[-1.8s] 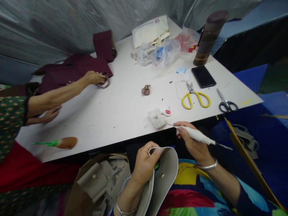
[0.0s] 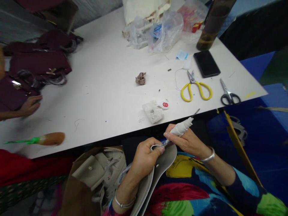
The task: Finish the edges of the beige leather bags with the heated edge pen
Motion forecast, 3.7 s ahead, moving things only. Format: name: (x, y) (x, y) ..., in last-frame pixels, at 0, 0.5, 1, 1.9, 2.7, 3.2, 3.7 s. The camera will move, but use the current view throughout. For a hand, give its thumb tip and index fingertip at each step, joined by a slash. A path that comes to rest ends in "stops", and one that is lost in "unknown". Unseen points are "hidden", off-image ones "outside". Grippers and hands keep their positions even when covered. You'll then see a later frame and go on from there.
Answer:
white heated edge pen: (181, 128) (181, 125) (183, 113) (173, 121) (168, 124) (188, 148) (195, 179)
beige leather bag: (153, 177) (153, 169) (148, 167) (149, 171) (149, 173) (152, 183) outside
left hand: (149, 148)/(148, 150) (150, 146)/(147, 149) (135, 135)/(133, 137) (137, 139)/(136, 139) (139, 140)/(136, 140) (139, 144)/(136, 144) (147, 168)/(144, 163)
right hand: (151, 134)/(154, 139) (152, 127)/(156, 135) (153, 112)/(153, 114) (144, 128)/(145, 131) (139, 133)/(142, 136) (152, 144)/(147, 135) (147, 175)/(150, 168)

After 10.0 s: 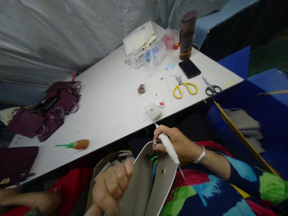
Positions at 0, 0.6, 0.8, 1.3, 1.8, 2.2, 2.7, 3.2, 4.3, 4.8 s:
white heated edge pen: (169, 148) (171, 151) (169, 147) (178, 115) (171, 103) (166, 103) (169, 102) (170, 113) (170, 103) (163, 103)
beige leather bag: (149, 180) (151, 180) (151, 177) (156, 156) (157, 149) (155, 148) (154, 151) (157, 154) (152, 150) (150, 151)
left hand: outside/(99, 213) (143, 153)/(143, 139) (144, 150)/(144, 138) (141, 136)/(139, 139) (146, 133)/(145, 135) (145, 132)/(145, 134) (145, 132)/(145, 134) (148, 135)/(148, 136) (142, 132)/(141, 134) (138, 129)/(136, 132)
right hand: (141, 148)/(144, 142) (143, 146)/(146, 143) (142, 143)/(145, 141) (153, 116)/(151, 114) (149, 106)/(149, 108) (145, 108)/(147, 109) (147, 108)/(148, 111) (148, 123)/(150, 126) (150, 108)/(151, 111) (144, 107)/(145, 110)

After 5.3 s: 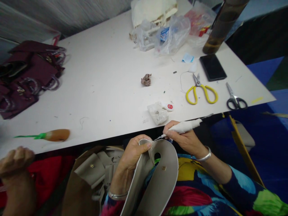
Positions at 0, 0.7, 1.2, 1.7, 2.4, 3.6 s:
white heated edge pen: (184, 127) (172, 124) (173, 126) (210, 145) (197, 187) (176, 182)
beige leather bag: (153, 177) (154, 179) (157, 181) (162, 197) outside (146, 211)
left hand: (141, 143)/(137, 142) (143, 145)/(140, 143) (146, 146)/(142, 145) (150, 156)/(145, 154) (149, 177)/(144, 170) outside
right hand: (152, 130)/(152, 133) (143, 133)/(147, 137) (145, 131)/(149, 138) (164, 139)/(159, 134) (149, 181)/(151, 172) (146, 168)/(142, 168)

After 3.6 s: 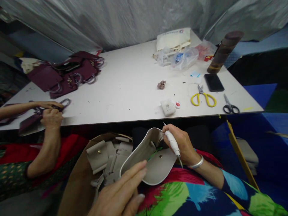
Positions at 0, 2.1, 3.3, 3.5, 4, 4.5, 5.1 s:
white heated edge pen: (172, 143) (193, 144) (186, 139) (180, 142) (183, 140) (199, 116) (189, 107)
beige leather bag: (148, 161) (131, 171) (157, 163) (154, 163) (156, 157) (135, 147) (160, 146)
left hand: (125, 185)/(132, 164) (103, 128)/(101, 147) (146, 132)/(149, 124) (151, 137)/(152, 126) (147, 128)/(148, 128) (130, 116)/(128, 119) (156, 126)/(156, 128)
right hand: (152, 136)/(150, 134) (155, 141)/(158, 125) (156, 133)/(157, 127) (153, 133)/(155, 129) (154, 127)/(155, 125) (171, 109)/(169, 113) (165, 105)/(165, 106)

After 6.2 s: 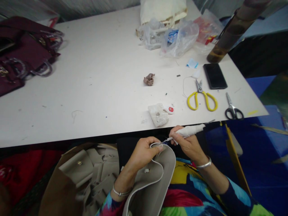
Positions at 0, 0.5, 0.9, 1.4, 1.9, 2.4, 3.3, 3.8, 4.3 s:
white heated edge pen: (189, 131) (186, 133) (191, 140) (194, 125) (187, 124) (182, 132) (182, 172) (179, 158) (170, 161)
beige leather bag: (153, 181) (155, 184) (154, 178) (150, 176) (149, 178) (149, 180) (148, 183) (151, 192) (150, 201)
left hand: (149, 147)/(149, 147) (152, 150)/(152, 151) (148, 148)/(147, 149) (144, 144)/(142, 143) (141, 145)/(139, 145) (143, 146)/(141, 145) (143, 146)/(141, 145) (144, 149)/(143, 150) (141, 163)/(138, 152)
right hand: (157, 132)/(157, 136) (156, 135)/(158, 141) (159, 136)/(159, 143) (160, 119)/(160, 121) (154, 120)/(155, 122) (151, 135)/(153, 139) (148, 159)/(149, 158) (147, 149)/(146, 145) (139, 159)/(141, 153)

